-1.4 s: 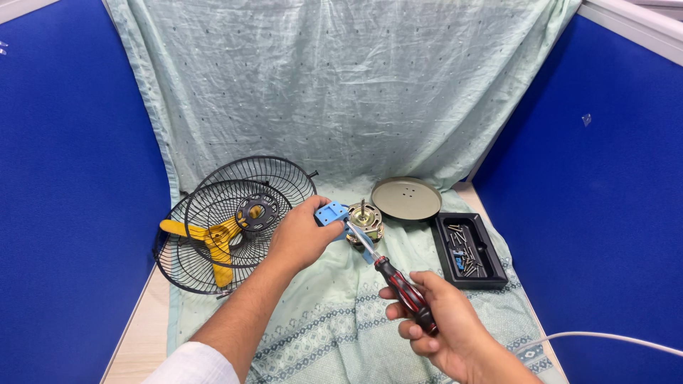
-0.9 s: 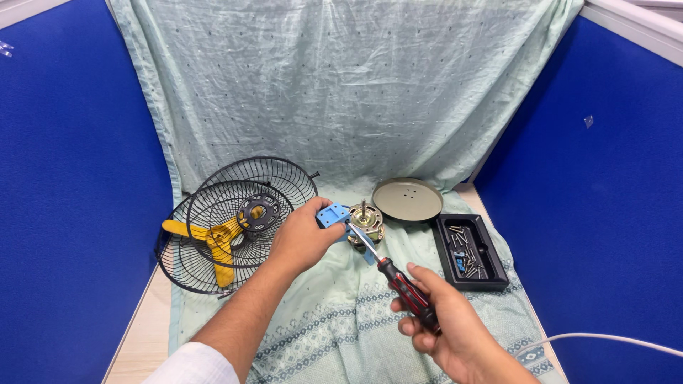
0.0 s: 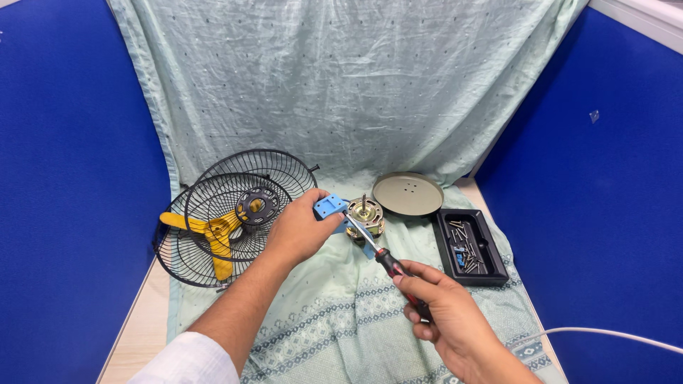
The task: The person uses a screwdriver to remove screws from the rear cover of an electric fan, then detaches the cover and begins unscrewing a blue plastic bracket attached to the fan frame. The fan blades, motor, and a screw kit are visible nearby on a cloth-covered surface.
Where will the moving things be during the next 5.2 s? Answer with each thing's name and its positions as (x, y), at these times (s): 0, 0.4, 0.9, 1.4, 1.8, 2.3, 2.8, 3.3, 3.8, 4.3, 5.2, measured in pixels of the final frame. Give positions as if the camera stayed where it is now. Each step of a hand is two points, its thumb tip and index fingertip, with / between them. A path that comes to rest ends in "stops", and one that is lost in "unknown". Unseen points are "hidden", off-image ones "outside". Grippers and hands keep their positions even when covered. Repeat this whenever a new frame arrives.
right hand: (400, 277)/(394, 271) (414, 270)/(389, 285) (419, 258)/(395, 283) (396, 277)/(394, 280) (400, 282)/(395, 295) (410, 272)/(396, 285) (406, 273)/(380, 290) (405, 272)/(377, 291) (412, 265)/(395, 290) (394, 281)/(389, 281) (404, 278)/(394, 288)

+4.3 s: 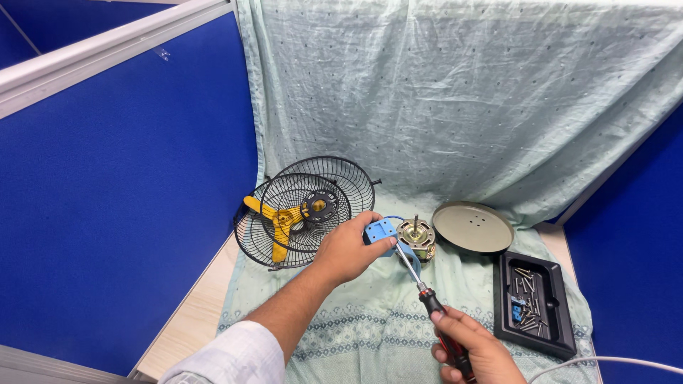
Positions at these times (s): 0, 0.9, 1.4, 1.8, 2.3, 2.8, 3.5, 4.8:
red and black screwdriver: (433, 307) (433, 310) (435, 310) (435, 311) (433, 305) (433, 304) (432, 302) (424, 288)
blue plastic fan bracket: (381, 235) (382, 235) (382, 234) (381, 235) (382, 234) (380, 233) (368, 228) (371, 226)
left hand: (394, 243)/(383, 226) (395, 243)/(383, 228) (395, 244)/(384, 228) (395, 243)/(382, 226) (391, 246)/(383, 228) (388, 242)/(381, 225) (370, 223)/(369, 218) (379, 226)/(378, 216)
right hand: (437, 316)/(433, 314) (448, 316)/(436, 323) (453, 315)/(426, 322) (450, 310)/(439, 328) (437, 319)/(431, 309) (432, 319)/(433, 310) (445, 307)/(432, 307) (437, 298)/(426, 293)

